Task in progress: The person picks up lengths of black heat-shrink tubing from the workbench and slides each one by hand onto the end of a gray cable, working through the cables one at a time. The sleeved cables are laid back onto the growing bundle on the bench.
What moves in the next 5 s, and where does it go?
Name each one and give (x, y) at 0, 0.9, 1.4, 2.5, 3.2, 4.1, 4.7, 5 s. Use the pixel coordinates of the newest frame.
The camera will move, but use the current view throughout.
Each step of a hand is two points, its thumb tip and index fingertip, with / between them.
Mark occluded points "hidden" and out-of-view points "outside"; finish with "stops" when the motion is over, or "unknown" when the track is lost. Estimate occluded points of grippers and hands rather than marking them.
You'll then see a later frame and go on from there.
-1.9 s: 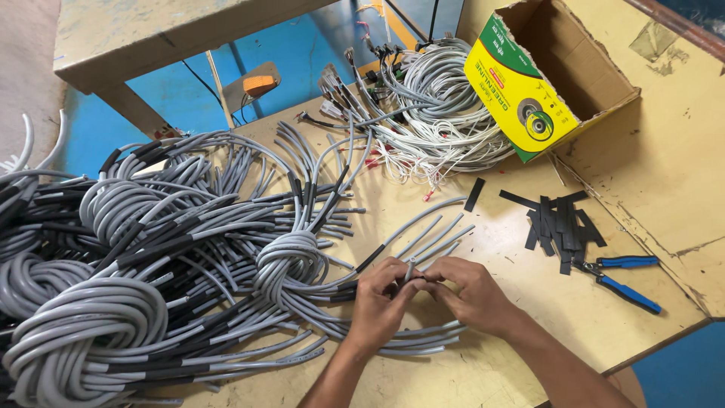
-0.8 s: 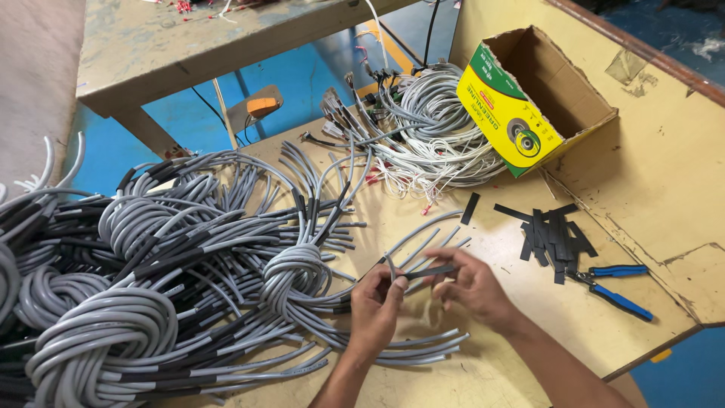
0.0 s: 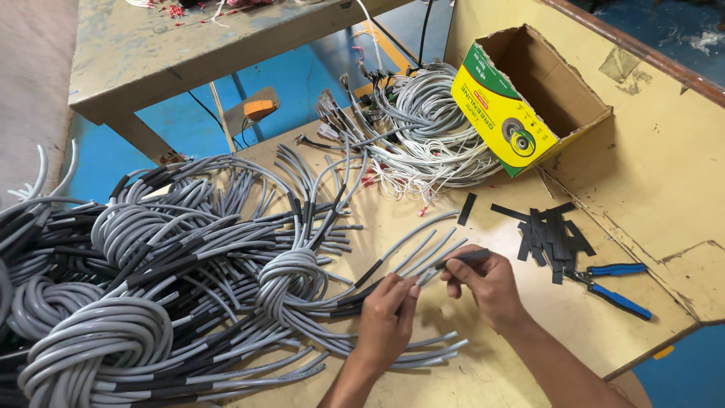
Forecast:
black heat-shrink tubing piece: (466, 258) (443, 274) (429, 287) (364, 303) hidden hidden hidden hidden
black heat-shrink tubing piece: (467, 209) (467, 209) (467, 209) (467, 209) (467, 209) (483, 242) (436, 281) (436, 280)
gray cable: hidden hidden hidden (396, 349) (419, 310) (414, 296) (400, 292) (405, 291)
left hand: (414, 288)/(419, 278) (423, 292)/(422, 285) (413, 290)/(414, 280) (354, 296)/(350, 293) (427, 311)/(425, 304) (420, 301)/(416, 294) (414, 292)/(414, 300) (417, 296)/(415, 286)
right hand: (453, 264)/(448, 263) (438, 293)/(431, 276) (421, 302)/(416, 298) (468, 241)/(458, 239) (486, 238)/(472, 204) (484, 251)/(487, 238) (436, 294)/(430, 279) (431, 291)/(425, 280)

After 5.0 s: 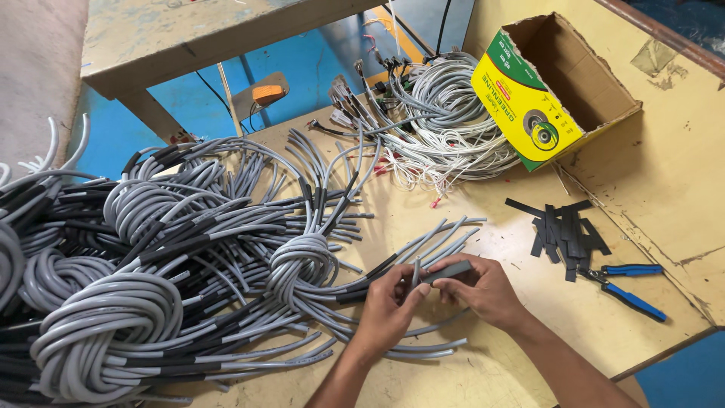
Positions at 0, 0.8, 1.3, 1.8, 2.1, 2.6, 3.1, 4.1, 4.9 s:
black heat-shrink tubing piece: (446, 272) (447, 272) (442, 274) (469, 258) (471, 262) (452, 272) (437, 290) (378, 286) hidden
black heat-shrink tubing piece: (524, 207) (524, 207) (524, 207) (524, 207) (524, 207) (524, 207) (524, 207) (524, 207) (504, 216)
gray cable: (413, 282) (413, 285) (410, 287) (427, 281) (428, 282) (426, 289) (417, 297) (417, 267) hidden
gray cable: hidden hidden hidden hidden hidden hidden hidden (410, 333) (426, 284)
left hand: (425, 288)/(423, 278) (425, 287)/(420, 283) (423, 285)/(419, 284) (426, 288)/(426, 282) (428, 287)/(427, 286) (431, 294)/(431, 280) (429, 293)/(428, 272) (378, 288)/(377, 276) (427, 295)/(422, 289)
right hand: (439, 284)/(433, 273) (448, 271)/(432, 279) (436, 283)/(430, 279) (460, 263)/(455, 265) (458, 271)/(453, 268) (447, 281)/(442, 271) (427, 305)/(425, 302) (467, 236)/(457, 238) (503, 236)/(503, 212)

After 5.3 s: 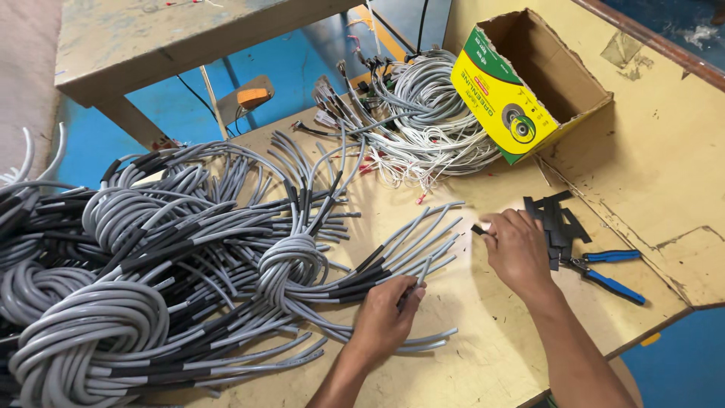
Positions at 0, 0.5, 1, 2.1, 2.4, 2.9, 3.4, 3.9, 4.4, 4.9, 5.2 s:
black heat-shrink tubing piece: (485, 232) (439, 261) (434, 271) (431, 279) (429, 285) (426, 290) (427, 282) (425, 286) (421, 284) (441, 267) (434, 270)
gray cable: (418, 282) (404, 276) (407, 279) (403, 276) (398, 282) (399, 283) (398, 282) (396, 285) (395, 285) (395, 279) (396, 278)
left hand: (422, 291)/(419, 286) (413, 284)/(414, 282) (416, 284)/(415, 293) (415, 283)/(413, 267) (418, 286)/(420, 269) (421, 295)/(424, 277) (423, 291)/(420, 276) (417, 291)/(417, 282) (415, 287)/(415, 281) (413, 282)/(409, 280) (413, 281)/(409, 280)
right hand: (485, 239)/(482, 225) (449, 253)/(447, 253) (431, 287)/(424, 273) (427, 283)/(424, 282) (427, 285)/(426, 299) (428, 286)/(416, 290) (431, 282)/(427, 272) (423, 301)/(418, 282) (419, 298)/(430, 297) (436, 269)/(438, 268) (429, 281)/(422, 269)

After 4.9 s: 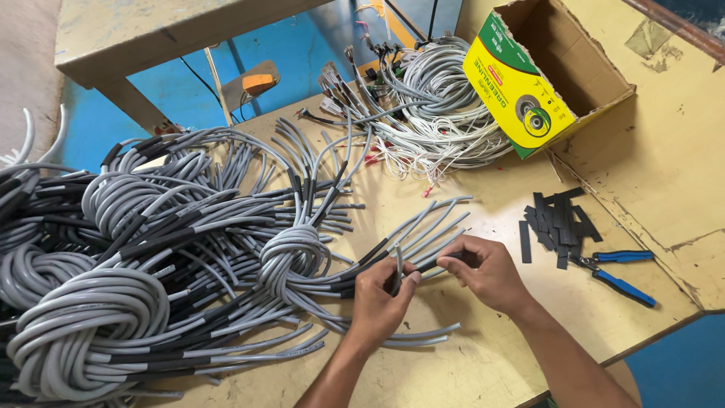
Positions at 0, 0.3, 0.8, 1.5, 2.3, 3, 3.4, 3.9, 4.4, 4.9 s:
black heat-shrink tubing piece: (445, 262) (439, 265) (471, 242) (471, 246) (437, 266) (415, 273) (379, 273) hidden hidden hidden
black heat-shrink tubing piece: (524, 241) (524, 241) (524, 241) (524, 241) (524, 241) (524, 241) (524, 241) (524, 238) (524, 236) (509, 236)
gray cable: (399, 272) (400, 272) (423, 267) (423, 268) (413, 278) (412, 275) (423, 259) (420, 262) hidden hidden
gray cable: hidden hidden hidden hidden hidden hidden (396, 335) (430, 334) (422, 283) (426, 285)
left hand: (416, 276)/(412, 273) (416, 275)/(412, 274) (420, 275)/(423, 271) (422, 275)/(423, 271) (417, 277)/(417, 261) (420, 278)/(419, 260) (395, 277)/(393, 273) (428, 336)/(425, 327) (425, 289)/(422, 286) (429, 289)/(426, 284)
right hand: (440, 264)/(442, 262) (433, 275)/(426, 263) (464, 248)/(458, 246) (458, 252)/(455, 250) (431, 274)/(428, 274) (434, 262)/(426, 262) (471, 229)/(460, 230) (465, 226)/(468, 211) (517, 236)/(524, 234) (510, 238)/(510, 224)

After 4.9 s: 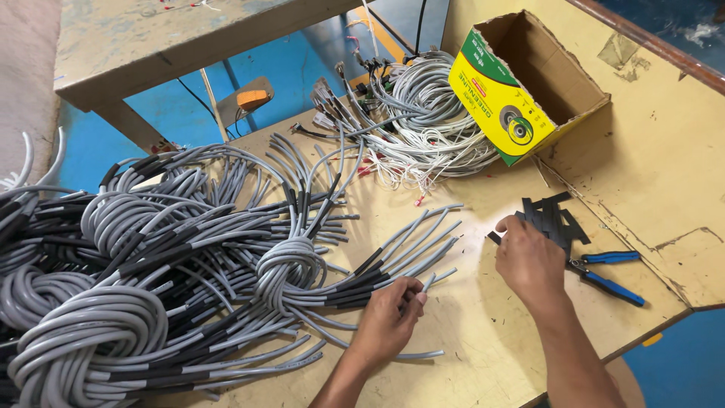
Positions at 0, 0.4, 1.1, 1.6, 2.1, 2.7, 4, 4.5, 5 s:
black heat-shrink tubing piece: (501, 241) (443, 264) (435, 276) (434, 273) (436, 276) (433, 269) (464, 255) (445, 265) (429, 278)
gray cable: (421, 292) (414, 290) (407, 286) (405, 285) (406, 287) (405, 289) (426, 283) (420, 289) (412, 292)
left hand: (425, 297)/(422, 292) (427, 292)/(424, 284) (418, 295)/(415, 289) (422, 292)/(416, 276) (421, 292)/(417, 283) (421, 289)/(414, 292) (425, 292)/(424, 283) (426, 294)/(421, 278) (409, 282)/(411, 272)
right hand: (502, 243)/(502, 229) (455, 256)/(450, 251) (433, 290)/(428, 278) (433, 288)/(429, 273) (431, 287)/(432, 279) (436, 281)/(425, 276) (455, 265)/(451, 265) (441, 281)/(433, 270) (424, 291)/(420, 290)

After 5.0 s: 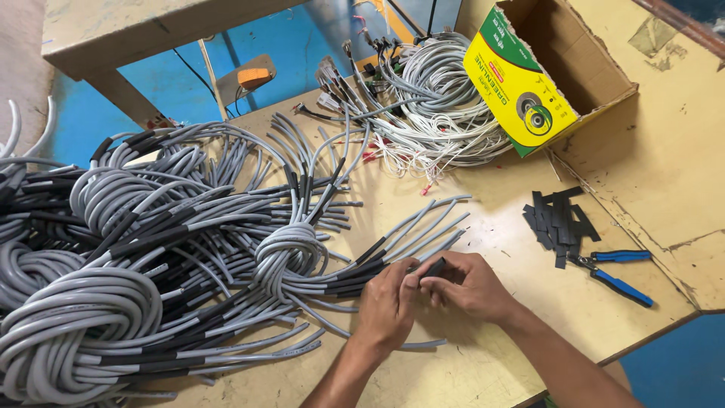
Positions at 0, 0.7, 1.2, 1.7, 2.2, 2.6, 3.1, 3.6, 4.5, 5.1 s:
black heat-shrink tubing piece: (433, 270) (392, 275) (361, 279) hidden hidden hidden hidden hidden hidden hidden
black heat-shrink tubing piece: hidden hidden hidden hidden (530, 222) (518, 214) (494, 217) (475, 230) (440, 264) (439, 267)
black heat-shrink tubing piece: hidden hidden hidden hidden hidden (522, 230) (505, 232) (503, 236) (499, 243) (499, 243)
gray cable: (413, 282) (427, 269) (408, 262) hidden hidden hidden hidden hidden hidden hidden
gray cable: (408, 347) (408, 347) (408, 347) (430, 301) (411, 283) (414, 285) (417, 283) (406, 274) (404, 275) (403, 280)
left hand: (412, 273)/(414, 262) (424, 279)/(423, 267) (351, 295)/(344, 283) (429, 306)/(430, 296) (425, 284)/(422, 277) (426, 286)/(422, 278) (426, 286)/(421, 279) (419, 277)/(418, 275) (416, 276)/(418, 279) (420, 282)/(414, 271)
right hand: (426, 282)/(422, 280) (444, 253)/(442, 255) (452, 230)/(448, 233) (514, 224)/(526, 208) (524, 227)/(532, 210) (525, 224)/(525, 217) (501, 218)/(503, 213) (482, 226)/(475, 206) (438, 277)/(433, 263) (434, 278)/(429, 266)

